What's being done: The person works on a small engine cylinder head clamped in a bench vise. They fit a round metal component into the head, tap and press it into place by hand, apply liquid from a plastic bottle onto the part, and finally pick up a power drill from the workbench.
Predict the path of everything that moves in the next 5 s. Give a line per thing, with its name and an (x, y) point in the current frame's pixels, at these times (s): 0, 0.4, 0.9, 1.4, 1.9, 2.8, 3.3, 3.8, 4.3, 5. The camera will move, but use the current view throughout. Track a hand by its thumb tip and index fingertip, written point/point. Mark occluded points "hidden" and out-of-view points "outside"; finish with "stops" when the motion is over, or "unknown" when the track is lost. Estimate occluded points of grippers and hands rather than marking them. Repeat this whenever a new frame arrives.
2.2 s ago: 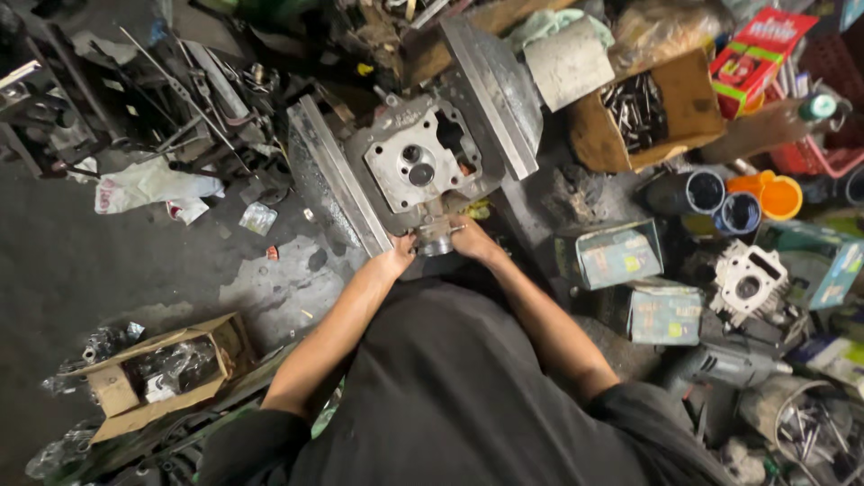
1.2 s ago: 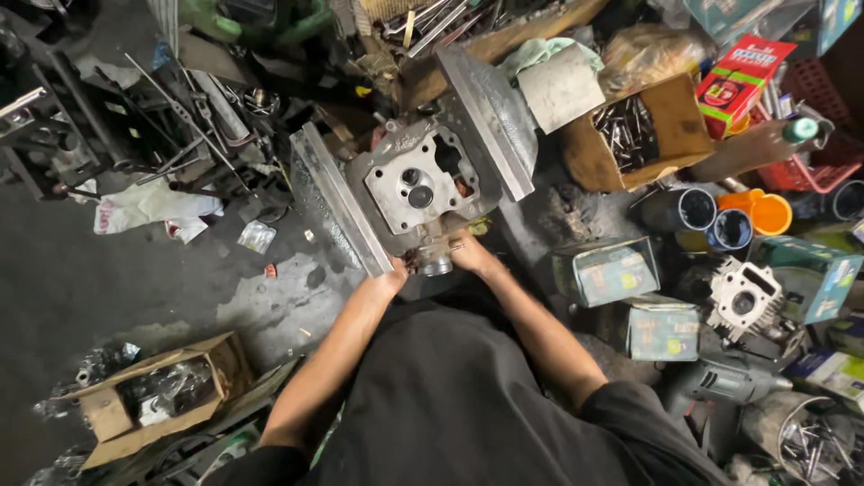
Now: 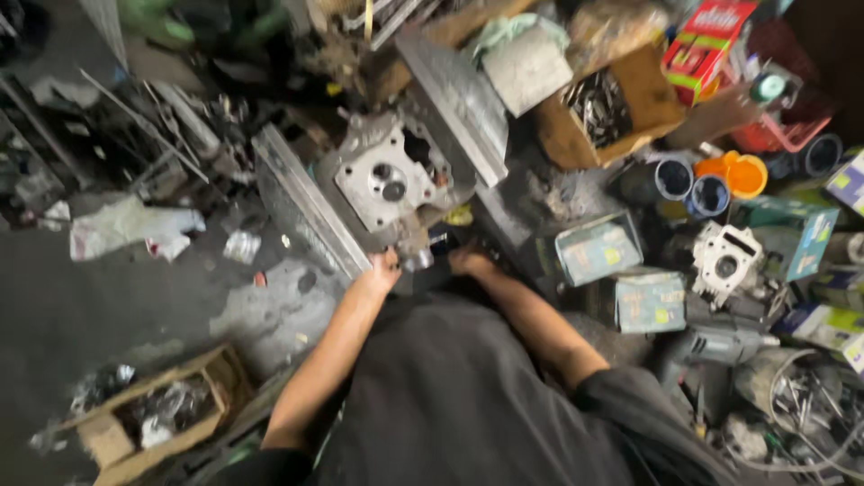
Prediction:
steel engine valve: (393, 192) (381, 194) (386, 197) (388, 205) (390, 206) (395, 206) (399, 205) stops
left hand: (384, 221)/(399, 218) (391, 223)/(402, 210) (407, 242)/(407, 236) (406, 236)/(402, 223) (400, 235)/(394, 221) (406, 239)/(406, 226) (419, 249)/(420, 242) (426, 256)/(425, 246) (427, 248)/(421, 239) (425, 246)/(421, 238)
right hand: (429, 248)/(422, 245) (402, 193)/(392, 189) (398, 200)/(386, 194) (402, 222)/(386, 220) (408, 229)/(388, 233) (400, 229)/(387, 231) (406, 220)/(389, 220) (406, 205)/(388, 205) (409, 210)/(391, 209) (409, 215)/(390, 221)

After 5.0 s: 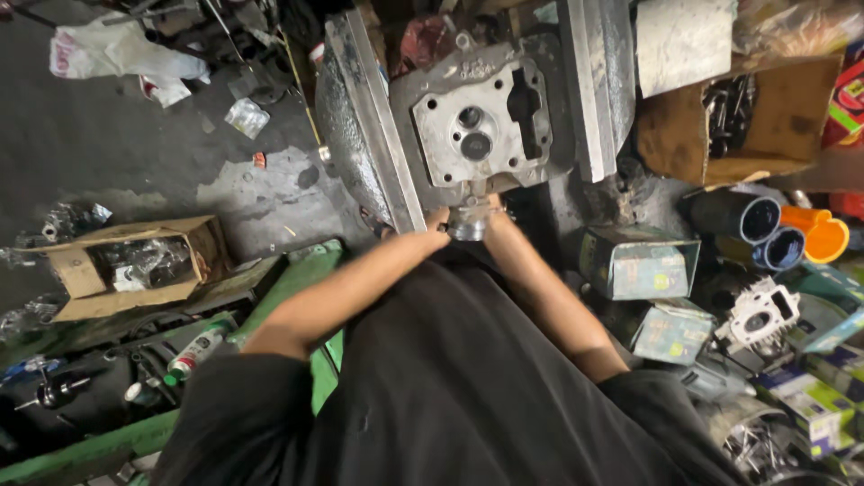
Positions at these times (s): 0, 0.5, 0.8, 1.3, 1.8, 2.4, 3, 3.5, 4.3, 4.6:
left hand: (473, 193)/(469, 180) (474, 204)/(475, 195) (466, 180)/(467, 167) (471, 199)/(473, 190) (472, 203)/(473, 194) (468, 199)/(468, 187) (422, 212)/(430, 198) (468, 206)/(475, 185) (479, 190)/(477, 172) (474, 189)/(474, 173)
right hand: (469, 154)/(446, 153) (463, 163)/(450, 159) (461, 172)/(447, 169) (458, 159)/(449, 156) (459, 148)/(456, 144) (516, 190)/(496, 164) (498, 184)/(497, 168) (569, 226)/(533, 195) (484, 200)/(510, 149) (483, 211)/(498, 170)

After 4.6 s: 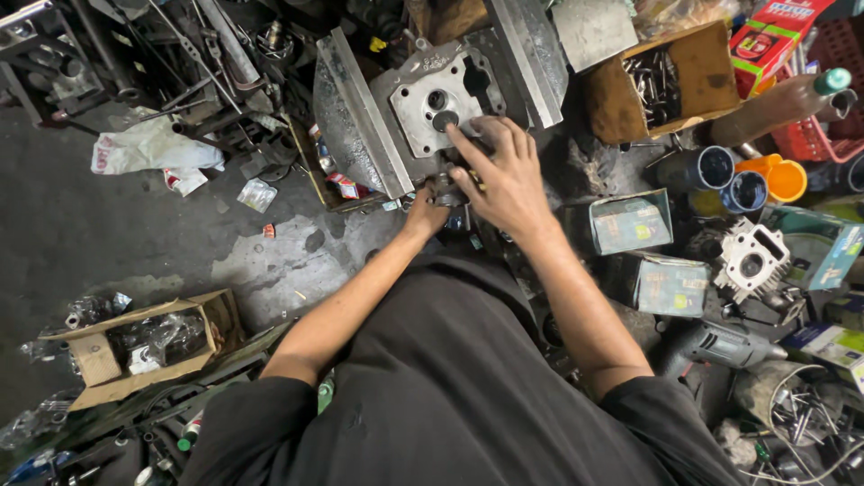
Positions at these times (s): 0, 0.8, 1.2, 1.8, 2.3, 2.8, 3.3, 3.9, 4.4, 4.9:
steel engine valve: (444, 121) (444, 141) (447, 155) (452, 160) (455, 160) (452, 161) (452, 161) (453, 159) (451, 160) (460, 156)
left hand: (457, 192)/(455, 181) (456, 193)/(458, 169) (461, 214)/(461, 202) (453, 199)/(449, 186) (451, 208)/(449, 194) (456, 195)/(450, 185) (464, 215)/(455, 203) (461, 205)/(453, 191) (453, 193)/(446, 178) (451, 186)/(446, 173)
right hand: (457, 168)/(458, 119) (455, 152)/(449, 145) (446, 149)/(437, 144) (447, 180)/(437, 175) (448, 185)/(437, 182) (448, 176)/(436, 174) (449, 156)/(434, 157) (456, 162)/(440, 163) (450, 182)/(437, 183) (443, 182)/(434, 185)

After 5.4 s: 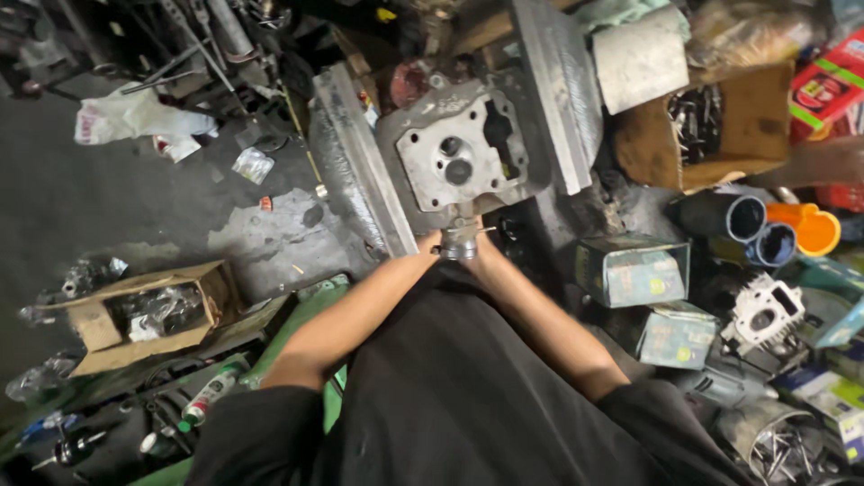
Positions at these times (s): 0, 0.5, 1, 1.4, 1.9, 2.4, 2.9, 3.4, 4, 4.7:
steel engine valve: (458, 171) (444, 176) (431, 176) (424, 171) (422, 170) (419, 167) (429, 171) (430, 174) (429, 171) (436, 171)
left hand: (454, 210)/(451, 195) (451, 221)/(450, 206) (449, 225)/(451, 211) (446, 220)/(447, 207) (442, 222)/(443, 209) (450, 217)/(452, 204) (448, 203)/(450, 192) (452, 192)/(454, 181) (448, 202)/(451, 191) (456, 180)/(459, 167)
right hand: (443, 192)/(437, 194) (454, 175)/(465, 150) (445, 165)/(449, 155) (440, 169)/(441, 149) (446, 161)/(452, 145) (435, 168)/(446, 156) (431, 191)/(447, 169) (432, 204)/(447, 173) (436, 189)/(442, 166) (436, 192)/(452, 167)

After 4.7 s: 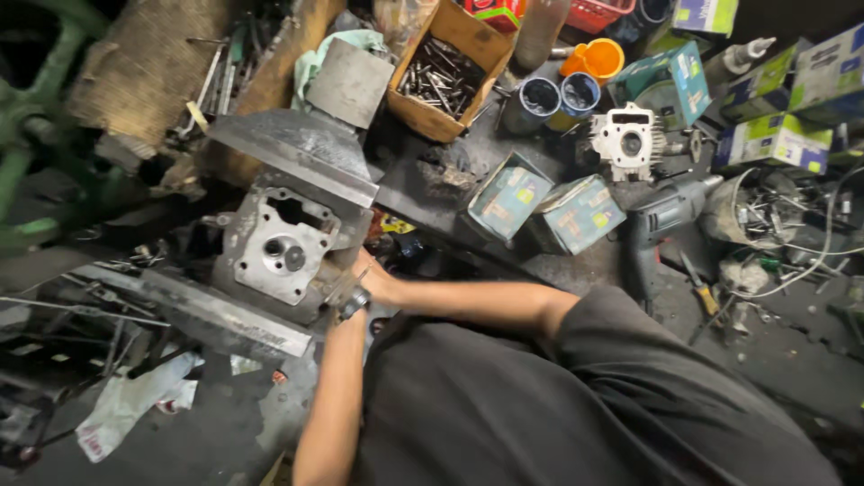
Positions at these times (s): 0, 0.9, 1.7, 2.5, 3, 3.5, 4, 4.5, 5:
thin metal rod tool: hidden hidden hidden hidden (386, 335) (456, 204) (475, 124) (482, 125) (489, 126)
left hand: (350, 242)/(348, 231) (353, 268)/(359, 255) (320, 332)/(329, 316) (324, 322)/(334, 310) (338, 328)/(352, 323) (335, 320)/(345, 312) (358, 333)/(369, 322) (346, 361)/(345, 322) (293, 290)/(285, 270)
right hand: (329, 266)/(327, 240) (337, 224)/(328, 216) (362, 304)/(366, 304) (378, 297)/(373, 298) (401, 337)/(402, 335) (420, 237)/(437, 244) (442, 140)/(451, 133) (487, 140)/(511, 112) (371, 231)/(352, 242)

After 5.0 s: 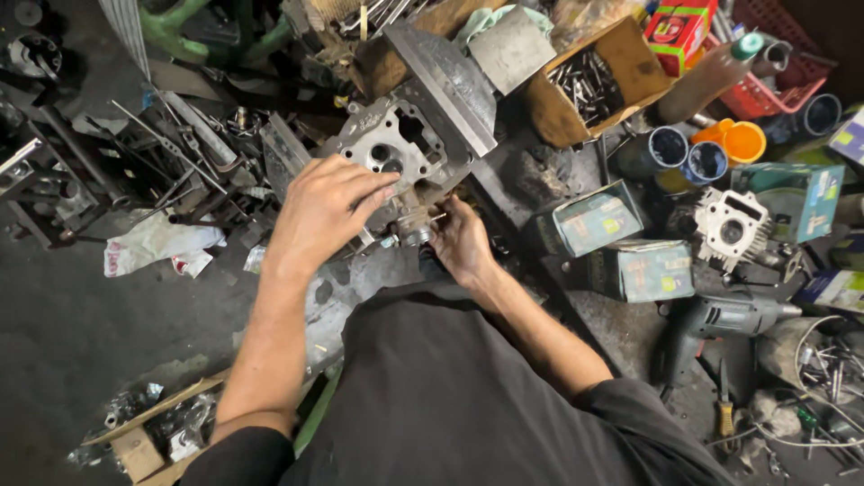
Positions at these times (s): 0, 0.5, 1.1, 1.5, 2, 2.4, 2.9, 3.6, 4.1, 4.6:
steel engine valve: (391, 167) (380, 161) (383, 231) (385, 297) (413, 265) (486, 245) (465, 212) (485, 233) (497, 260) (792, 228)
dirty grey rag: (540, 178) (540, 178) (553, 175) (597, 138) (497, 205) (489, 211) (622, 174) (574, 211) (556, 271) (668, 242)
left hand: (389, 195)/(391, 176) (380, 184)/(390, 150) (326, 311)/(345, 267) (364, 308)/(374, 269) (391, 279)/(396, 242) (464, 265)/(458, 241) (450, 245)/(437, 214) (471, 259)/(462, 225) (499, 276)/(498, 248) (460, 274)/(452, 248)
right hand: (455, 194)/(434, 195) (449, 188)/(430, 185) (492, 195)/(496, 182) (623, 131)/(625, 123) (523, 213)/(517, 179) (477, 246)/(505, 205) (644, 196)/(625, 161) (585, 227)/(569, 202) (583, 236)/(558, 220) (679, 220)/(661, 209)

